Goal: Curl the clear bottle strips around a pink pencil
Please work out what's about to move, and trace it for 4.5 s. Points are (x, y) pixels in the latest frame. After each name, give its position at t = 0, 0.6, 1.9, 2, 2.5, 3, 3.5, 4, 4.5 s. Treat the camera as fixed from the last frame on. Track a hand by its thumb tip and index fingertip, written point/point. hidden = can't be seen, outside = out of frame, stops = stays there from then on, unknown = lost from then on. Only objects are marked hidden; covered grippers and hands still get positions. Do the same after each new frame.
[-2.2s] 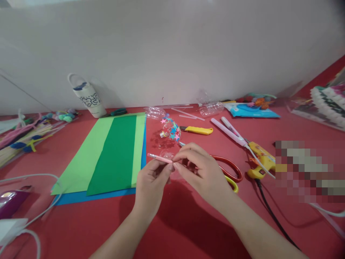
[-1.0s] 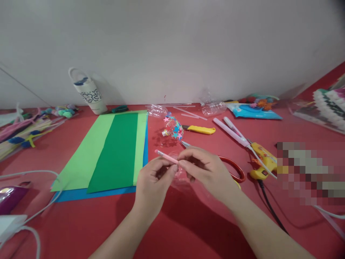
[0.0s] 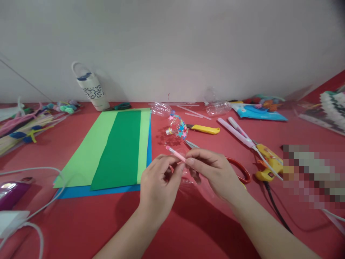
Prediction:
clear plastic bottle cut into strips: (185, 173) (180, 162) (183, 174) (183, 174) (185, 178) (181, 173) (184, 175) (183, 177) (181, 174)

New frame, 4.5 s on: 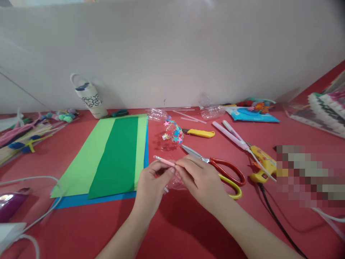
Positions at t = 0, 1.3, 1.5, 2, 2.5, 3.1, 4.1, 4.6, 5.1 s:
right hand: (180, 166)/(177, 173) (178, 163)/(181, 169) (178, 164)/(182, 169) (178, 164)/(181, 171) (177, 165)/(179, 172) (176, 168)/(179, 174) (177, 169)/(178, 176) (178, 168)/(177, 177) (179, 169)/(180, 182)

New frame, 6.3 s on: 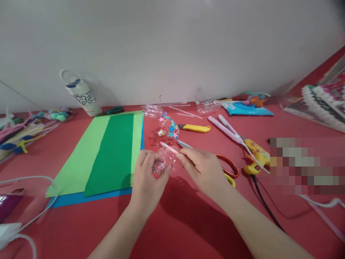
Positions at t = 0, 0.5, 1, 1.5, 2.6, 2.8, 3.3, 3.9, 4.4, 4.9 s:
pink pencil: (176, 152) (175, 150) (173, 153) (175, 151) (203, 146) (200, 147) (209, 143) (194, 146) (192, 149) (177, 154)
clear plastic bottle cut into strips: (165, 160) (165, 154) (166, 154) (165, 154) (168, 150) (169, 150) (169, 150) (178, 161) (180, 165) (175, 167)
left hand: (166, 164)/(163, 164) (166, 163)/(163, 164) (165, 163)/(163, 163) (164, 164)/(162, 164) (164, 162)/(160, 165) (164, 163)/(160, 165) (163, 162)/(160, 165) (170, 169)/(165, 171) (181, 160)/(177, 162) (174, 162)/(170, 165)
right hand: (179, 154)/(182, 164) (179, 152)/(182, 165) (175, 153)/(179, 169) (176, 153)/(184, 166) (190, 151)/(185, 146) (187, 153)/(183, 149) (193, 146)/(194, 151) (184, 151)/(182, 159) (181, 153)/(183, 161) (179, 156)/(176, 159)

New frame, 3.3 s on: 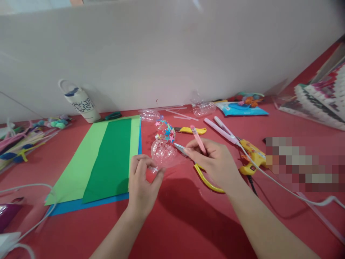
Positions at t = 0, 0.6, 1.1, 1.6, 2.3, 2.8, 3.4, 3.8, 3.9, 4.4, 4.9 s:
pink pencil: (202, 146) (188, 150) (186, 153) (172, 158) (165, 163) (165, 163) (162, 161) (164, 161) (165, 162) (164, 162) (168, 160)
clear plastic bottle cut into strips: (164, 154) (173, 165) (175, 169) (170, 171) (165, 172) (163, 166) (162, 169) (164, 170) (166, 172) (165, 170) (170, 175)
left hand: (159, 166)/(156, 169) (166, 173)/(161, 175) (176, 164)/(173, 166) (169, 166)/(166, 170) (168, 164)/(165, 168) (168, 165)/(167, 168) (165, 163)/(164, 167) (166, 164)/(165, 167) (166, 165)/(166, 166) (165, 166)/(167, 168) (166, 167)/(168, 171)
right hand: (187, 150)/(188, 154) (178, 155)/(177, 162) (175, 157)/(178, 165) (173, 160)/(171, 163) (171, 164)/(167, 168) (173, 163)/(170, 167) (174, 164)/(165, 165) (171, 165)/(167, 167) (170, 163)/(168, 168) (170, 164)/(168, 168) (170, 161)/(170, 165)

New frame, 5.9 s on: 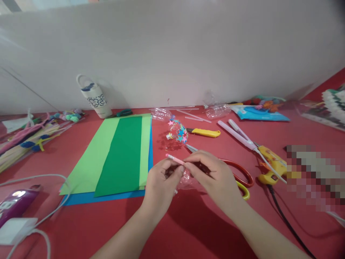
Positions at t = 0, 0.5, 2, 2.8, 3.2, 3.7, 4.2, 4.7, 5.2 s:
clear plastic bottle cut into strips: (184, 176) (185, 175) (178, 161) (181, 172) (181, 169) (184, 172) (186, 174) (184, 172) (183, 172)

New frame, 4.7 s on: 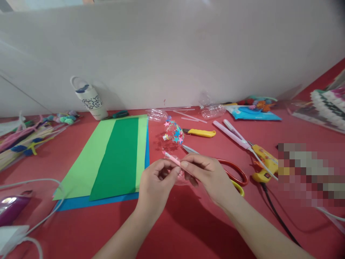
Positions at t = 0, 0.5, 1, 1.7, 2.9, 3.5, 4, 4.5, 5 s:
pink pencil: (179, 163) (178, 166) (180, 167) (179, 166) (186, 157) (185, 157) (185, 158) (185, 160) (187, 157)
clear plastic bottle cut into strips: (179, 173) (178, 173) (180, 173) (177, 164) (176, 162) (175, 160) stops
left hand: (178, 167)/(178, 173) (177, 169)/(178, 173) (177, 169)/(176, 172) (175, 168)/(175, 172) (177, 168)/(170, 172) stops
right hand: (181, 162)/(182, 173) (180, 165)/(183, 176) (180, 169)/(184, 171) (183, 166)/(184, 175) (189, 158)/(191, 168) (187, 158)/(193, 171) (187, 159)/(196, 174) (186, 161)/(198, 175) (187, 159)/(191, 167)

